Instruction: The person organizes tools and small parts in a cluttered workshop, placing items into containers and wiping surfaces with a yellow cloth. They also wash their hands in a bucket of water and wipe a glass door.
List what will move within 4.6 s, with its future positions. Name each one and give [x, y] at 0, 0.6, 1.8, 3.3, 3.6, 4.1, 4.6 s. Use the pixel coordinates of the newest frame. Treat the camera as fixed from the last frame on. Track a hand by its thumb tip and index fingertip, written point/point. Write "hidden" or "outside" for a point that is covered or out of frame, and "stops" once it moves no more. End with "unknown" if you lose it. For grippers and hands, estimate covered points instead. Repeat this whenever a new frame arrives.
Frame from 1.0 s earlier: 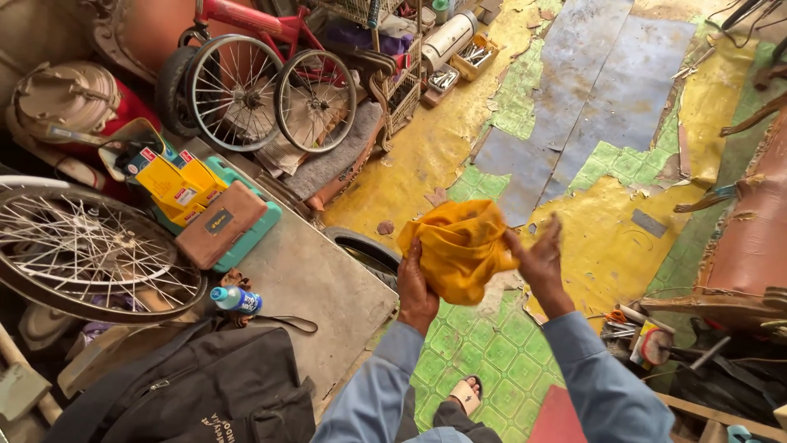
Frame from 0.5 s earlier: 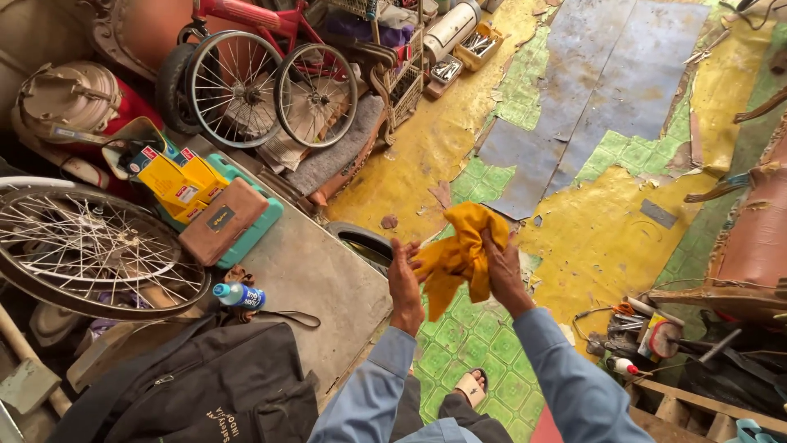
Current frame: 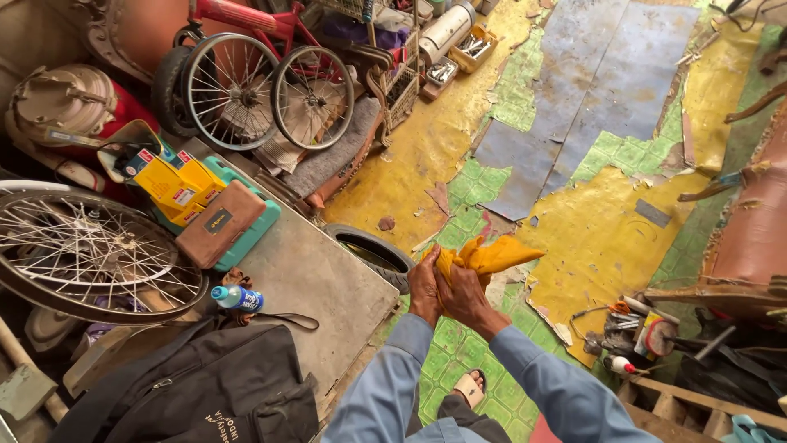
yellow cloth: [482, 257] [409, 281] [457, 258] [408, 283] [387, 306] [306, 299] [304, 306]
left hand: [435, 239]/[445, 242] [388, 239]/[400, 242] [390, 251]/[437, 248] [397, 253]/[398, 243] [373, 258]/[393, 264] [317, 277]/[307, 273] [366, 311]/[352, 295]
right hand: [437, 275]/[439, 274] [478, 247]/[439, 237] [456, 245]/[453, 242] [409, 270]/[413, 257] [380, 290]/[383, 278] [327, 292]/[337, 265] [402, 293]/[404, 288]

